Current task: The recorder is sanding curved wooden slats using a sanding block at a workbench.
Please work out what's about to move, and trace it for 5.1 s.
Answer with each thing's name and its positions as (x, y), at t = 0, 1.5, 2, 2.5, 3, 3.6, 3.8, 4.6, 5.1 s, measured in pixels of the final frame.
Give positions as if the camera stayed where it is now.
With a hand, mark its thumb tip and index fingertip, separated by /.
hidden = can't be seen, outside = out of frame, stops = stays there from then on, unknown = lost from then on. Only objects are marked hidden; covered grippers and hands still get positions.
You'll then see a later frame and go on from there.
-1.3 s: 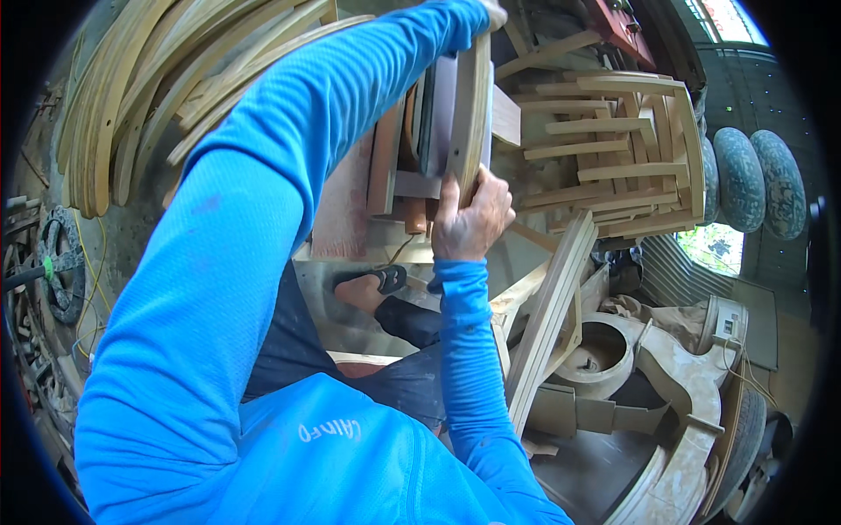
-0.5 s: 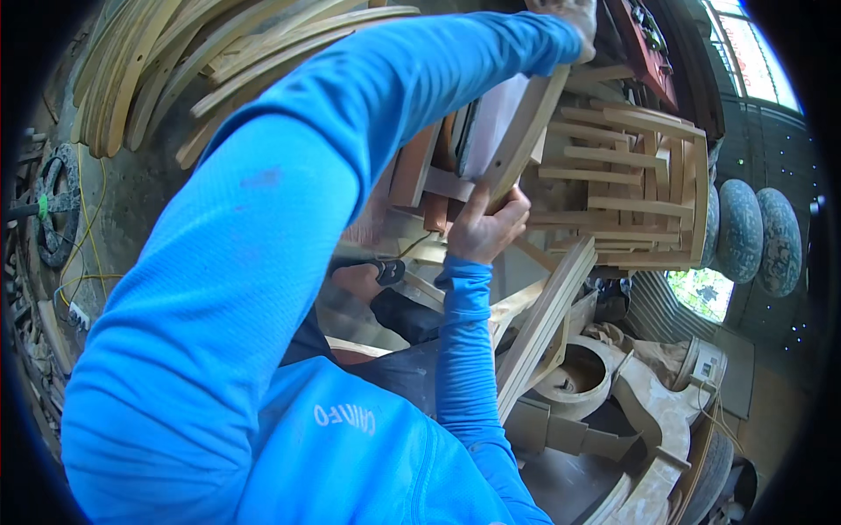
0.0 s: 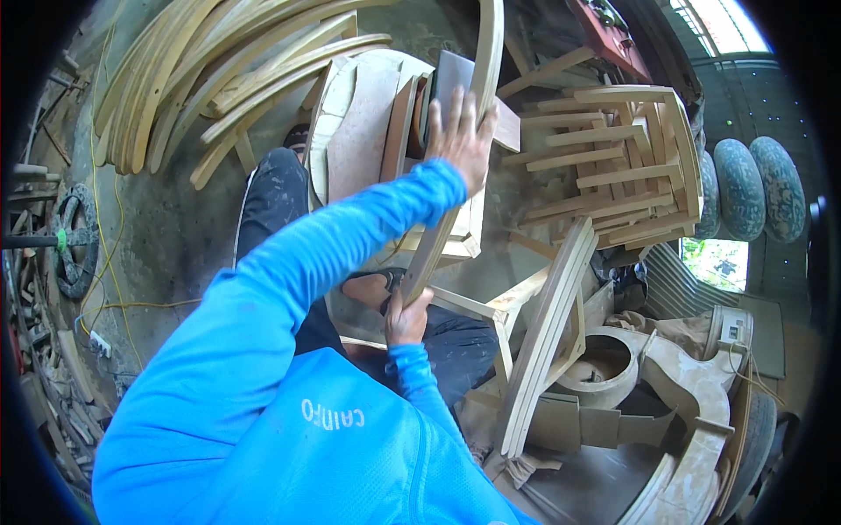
curved wooden slat: (469, 144) (484, 211) (482, 109) (471, 40) (475, 86) (498, 264) (498, 268) (509, 266) (528, 270)
right hand: (397, 289)/(415, 289) (427, 397)/(448, 392) (472, 229)/(492, 213) (467, 88)/(484, 82) (469, 200)/(484, 190) (438, 449)/(459, 442) (438, 467)/(460, 461) (449, 474)/(466, 473) (464, 497)/(478, 496)

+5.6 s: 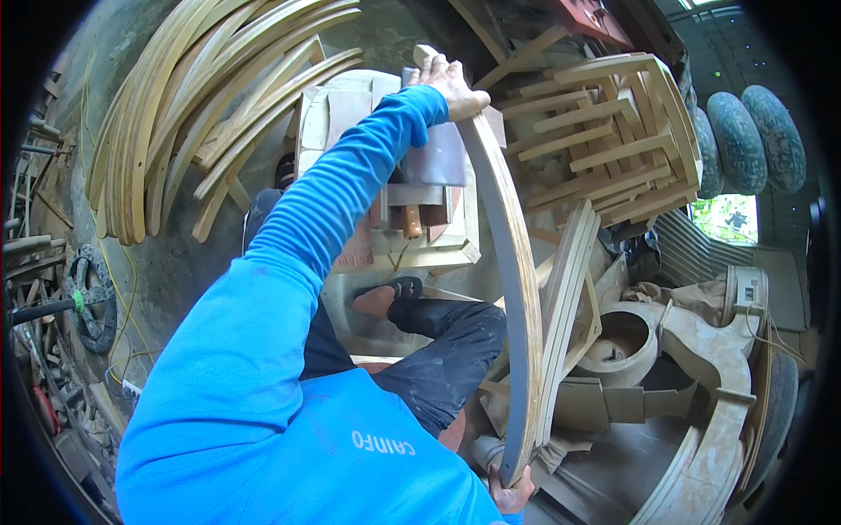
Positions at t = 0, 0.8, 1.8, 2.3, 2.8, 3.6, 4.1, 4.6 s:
curved wooden slat: (506, 217) (468, 148) (474, 160) (462, 109) (447, 70) (446, 82) (458, 149) (379, 173)
left hand: (479, 97)/(450, 60) (433, 46)/(416, 31) (443, 58)/(422, 39) (426, 39)/(424, 33) (433, 26)/(406, 9) (458, 71)/(446, 33) (456, 224)/(464, 173) (391, 207)/(358, 153)
right hand: (493, 468)/(509, 466) (475, 373)/(501, 355) (486, 394)/(508, 380) (476, 276)/(496, 261) (452, 135)/(470, 123) (443, 163)/(466, 145) (404, 315)/(430, 297) (428, 356)/(433, 343)

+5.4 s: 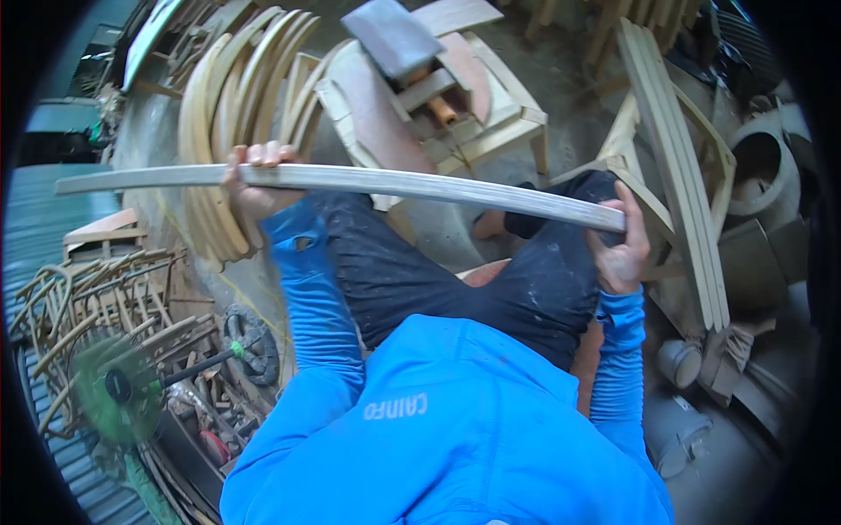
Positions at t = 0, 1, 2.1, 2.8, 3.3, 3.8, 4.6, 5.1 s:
curved wooden slat: (348, 180) (353, 187) (524, 106) (435, 28) (432, 32) (501, 89) (418, 52) (418, 69)
left hand: (230, 162)/(243, 159) (214, 167)/(213, 165) (503, 43)/(476, 21) (390, 3)/outside (387, 0)/outside (470, 45)/(442, 21) (405, 12)/(339, 8) (313, 8)/(356, 4)
right hand: (588, 223)/(618, 182) (559, 230)/(593, 188) (621, 330)/(644, 308) (533, 148)/(542, 117) (520, 149)/(532, 118) (604, 345)/(627, 325) (538, 222)/(549, 180) (591, 285)/(599, 257)

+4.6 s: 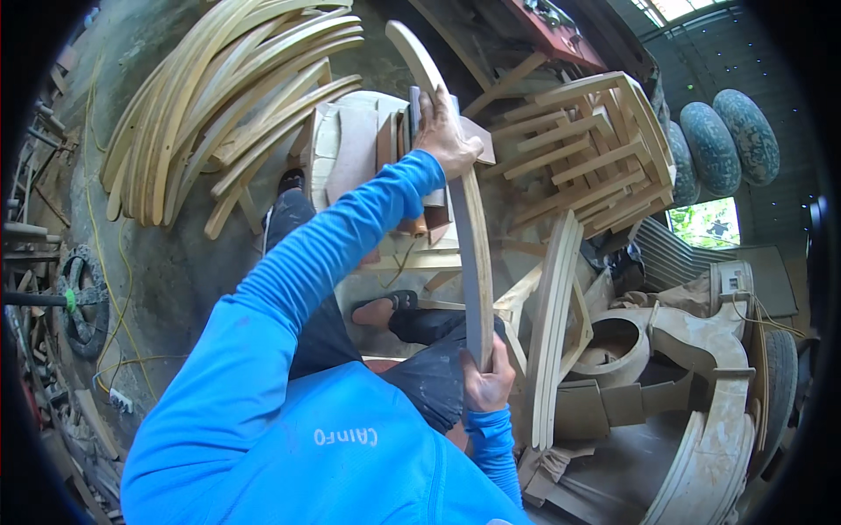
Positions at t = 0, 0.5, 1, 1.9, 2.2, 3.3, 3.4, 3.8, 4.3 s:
curved wooden slat: (464, 184) (466, 207) (506, 300) (539, 281) (554, 313) (505, 235) (495, 237) (493, 248) (515, 304)
left hand: (476, 141)/(433, 84) (470, 106)/(481, 126) (472, 209)/(518, 230) (491, 178)/(484, 174) (517, 230)/(509, 237) (478, 149)/(475, 150) (466, 137)/(465, 138) (457, 113)/(458, 96) (494, 212)/(488, 186)
right hand: (464, 352)/(487, 327) (473, 402)/(486, 385) (598, 439)/(588, 407) (646, 447)/(647, 434) (704, 510)/(702, 495) (620, 423)/(620, 410) (580, 400)/(583, 385) (521, 358)/(540, 349) (596, 494)/(615, 486)

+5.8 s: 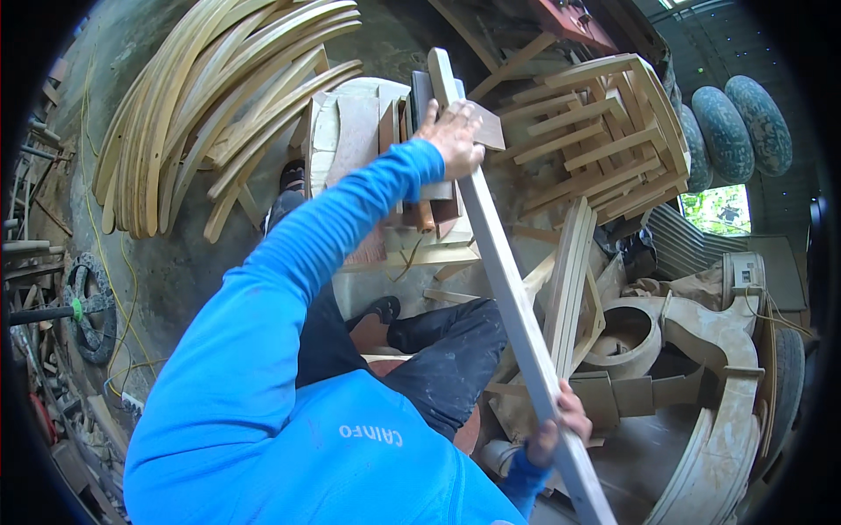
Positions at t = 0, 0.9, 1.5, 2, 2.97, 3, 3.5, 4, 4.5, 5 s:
curved wooden slat: (499, 266) (469, 275) (483, 322) (475, 250) (452, 135) (452, 133) (442, 84) (456, 123) (477, 285) (468, 190)
left hand: (479, 149)/(475, 118) (463, 141)/(460, 96) (475, 204)/(468, 152) (468, 141)/(462, 99) (453, 37)/(449, 6) (453, 37)/(449, 5) (449, 36)/(440, 3) (455, 79)/(451, 39) (469, 210)/(464, 159) (461, 93)/(454, 52)
right hand: (545, 426)/(563, 416) (472, 423)/(498, 395) (514, 517)/(520, 465) (528, 504)/(539, 468) (478, 315)/(493, 288) (475, 306)/(491, 279) (451, 182)/(471, 158) (471, 278)/(492, 244) (526, 494)/(542, 470) (512, 384)/(527, 359)

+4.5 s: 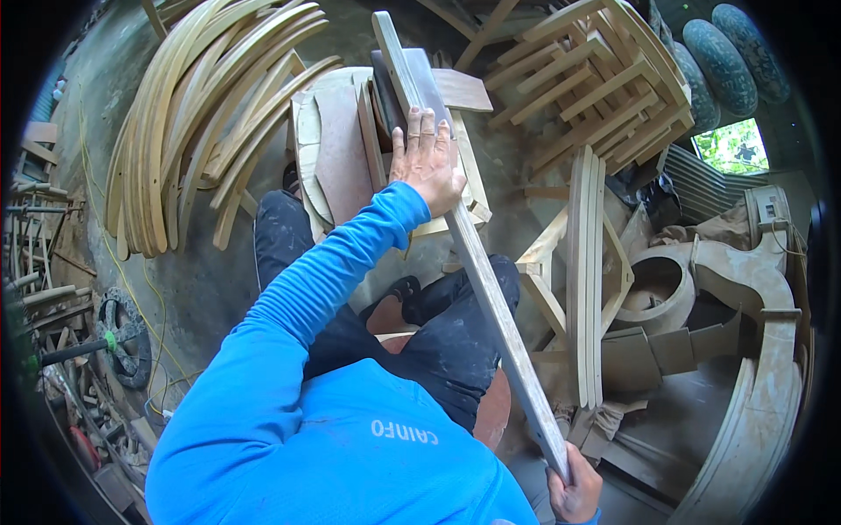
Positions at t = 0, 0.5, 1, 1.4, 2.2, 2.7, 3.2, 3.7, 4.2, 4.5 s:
curved wooden slat: (468, 243) (443, 149) (416, 87) (408, 62) (402, 38) (416, 93) (399, 48) (398, 19) (413, 59) (426, 112)
left hand: (453, 171)/(438, 122) (425, 60)/(410, 24) outside outside outside unknown
right hand: (553, 468)/(568, 441) (523, 346)/(535, 316) (469, 237)/(483, 206) (435, 161)/(451, 130) (417, 104)/(435, 81) (457, 223)/(468, 194) (406, 110)/(424, 91) (395, 63)/(411, 52) (434, 137)/(447, 119) (480, 250)/(491, 223)

